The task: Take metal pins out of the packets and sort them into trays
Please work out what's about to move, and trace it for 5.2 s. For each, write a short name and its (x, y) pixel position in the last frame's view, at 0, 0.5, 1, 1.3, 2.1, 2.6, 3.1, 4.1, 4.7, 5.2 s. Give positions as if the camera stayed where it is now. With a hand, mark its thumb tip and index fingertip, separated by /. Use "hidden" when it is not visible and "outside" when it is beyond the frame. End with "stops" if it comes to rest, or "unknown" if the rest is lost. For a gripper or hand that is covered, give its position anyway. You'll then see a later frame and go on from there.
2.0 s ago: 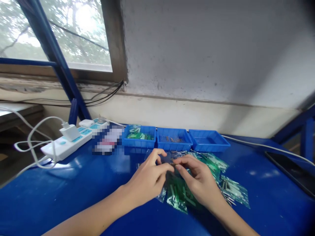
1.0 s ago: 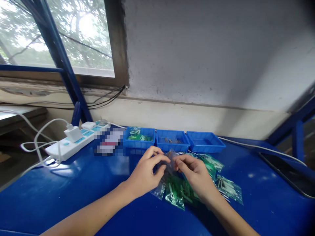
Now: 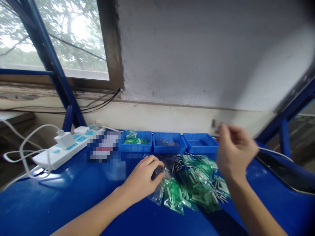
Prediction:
small clear packet of metal pins: (215, 126) (164, 143) hidden hidden hidden hidden hidden hidden hidden hidden
small clear packet of metal pins: hidden (162, 170) (163, 157) (160, 154) (158, 158) (182, 139) (187, 135) hidden hidden hidden
small clear packet of metal pins: hidden hidden hidden hidden hidden hidden (158, 171) (158, 158) (162, 166) (204, 128)
left hand: (164, 173)/(166, 168) (159, 172)/(159, 175) (160, 162)/(161, 165) (153, 152)/(156, 158) (155, 153)/(156, 159) (159, 163)/(160, 160) (156, 172)/(160, 167) (153, 151)/(158, 159) (154, 162)/(164, 163) (156, 184)/(155, 170)
right hand: (224, 128)/(221, 126) (169, 150)/(167, 149) (167, 151)/(168, 148) (165, 163)/(157, 162) (167, 165)/(153, 164) (187, 144)/(186, 142) (192, 139)/(189, 136) (166, 163)/(161, 163) (164, 155)/(162, 164) (200, 136)/(202, 132)

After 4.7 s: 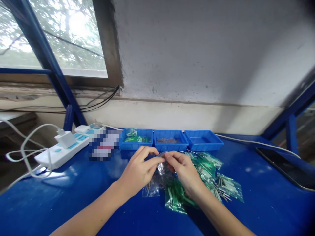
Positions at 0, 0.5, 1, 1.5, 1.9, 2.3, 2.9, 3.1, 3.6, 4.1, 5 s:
small clear packet of metal pins: (163, 164) (207, 124) hidden hidden hidden hidden hidden hidden hidden hidden hidden
small clear packet of metal pins: (151, 188) (151, 188) (160, 163) (165, 153) (161, 150) (165, 152) (167, 140) hidden hidden hidden hidden
small clear packet of metal pins: hidden hidden hidden hidden hidden hidden (160, 164) (164, 166) (164, 159) (163, 154) hidden
left hand: (155, 160)/(165, 161) (158, 182)/(157, 168) (156, 158)/(152, 161) (158, 160)/(161, 162) (156, 155)/(156, 156) (156, 160)/(162, 159) (155, 165)/(153, 165) (158, 164)/(160, 169) (156, 155)/(162, 160) (157, 158)/(157, 158) (142, 172)/(138, 168)
right hand: (165, 153)/(163, 162) (203, 133)/(204, 128) (166, 152)/(161, 154) (170, 152)/(171, 148) (166, 161)/(161, 159) (169, 150)/(169, 155) (177, 146)/(176, 143) (166, 154)/(160, 158) (170, 156)/(166, 155) (168, 153)/(164, 163) (168, 149)/(170, 140)

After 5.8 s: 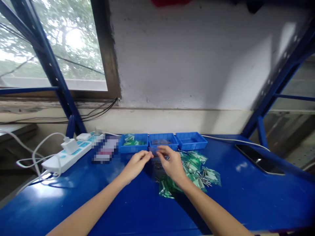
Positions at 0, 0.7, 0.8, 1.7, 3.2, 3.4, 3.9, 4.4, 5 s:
small clear packet of metal pins: (155, 155) (156, 154) (154, 153) (184, 115) hidden hidden hidden hidden hidden
left hand: (152, 153)/(154, 158) (152, 158)/(155, 156) (150, 152)/(154, 157) (150, 162)/(153, 154) (150, 157)/(155, 156) (145, 146)/(151, 151) (147, 152)/(148, 147) (147, 147)/(153, 158) (152, 158)/(155, 158)
right hand: (160, 153)/(157, 148) (160, 150)/(157, 152) (159, 153)/(156, 153) (182, 122)/(181, 118) (159, 144)/(157, 146) (159, 149)/(157, 150) (157, 153)/(153, 151) (156, 152)/(154, 153) (156, 146)/(156, 154)

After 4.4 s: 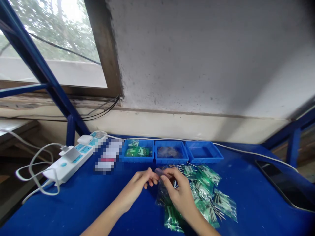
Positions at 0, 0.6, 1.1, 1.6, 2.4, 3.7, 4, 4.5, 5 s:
small clear packet of metal pins: (159, 173) (160, 173) (179, 145) hidden hidden hidden hidden hidden hidden
small clear packet of metal pins: hidden hidden hidden (163, 176) (177, 144) (174, 131) (169, 131) (171, 135) (226, 123)
left hand: (153, 169)/(159, 181) (158, 184)/(161, 185) (160, 178)/(163, 175) (156, 177)/(158, 179) (168, 142)/(174, 148) (166, 132)/(169, 138) (165, 130)/(165, 134) (164, 134)/(168, 133) (171, 140)/(169, 150)
right hand: (163, 177)/(161, 176) (164, 171)/(162, 179) (186, 160)/(186, 148) (168, 168)/(165, 173) (185, 146)/(182, 138) (180, 133)/(180, 135) (177, 135)/(171, 137) (175, 133)/(174, 135) (214, 135)/(220, 130)

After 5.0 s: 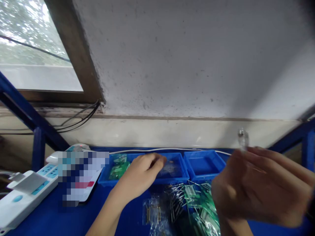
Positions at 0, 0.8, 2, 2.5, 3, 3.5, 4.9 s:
small clear packet of metal pins: hidden hidden (158, 212) (154, 220) (158, 215) (148, 219) hidden
left hand: (162, 159)/(161, 173) (155, 216)/(159, 201) (150, 210)/(150, 213) (149, 211)/(152, 223) (151, 227)/(155, 231) (142, 200)/(148, 228) (152, 222)/(154, 217)
right hand: (224, 155)/(236, 152) (165, 193)/(155, 165) (164, 200)/(163, 205) (165, 218)/(157, 214) (159, 216)/(156, 224) (155, 232)/(145, 222) (174, 199)/(171, 185)

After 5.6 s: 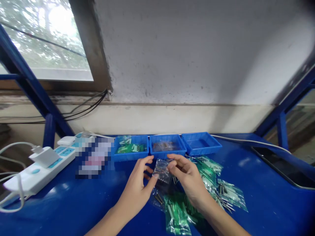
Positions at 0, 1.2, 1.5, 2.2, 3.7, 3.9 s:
small clear packet of metal pins: (162, 170) (160, 172) (160, 167) (218, 133) hidden hidden
left hand: (155, 173)/(155, 160) (153, 167)/(158, 180) (155, 168)/(157, 172) (161, 188)/(163, 171) (151, 164)/(158, 177) (156, 170)/(158, 171)
right hand: (168, 163)/(167, 157) (167, 172)/(164, 172) (169, 177)/(160, 172) (227, 139)/(228, 139) (167, 173)/(160, 175) (168, 180)/(155, 178)

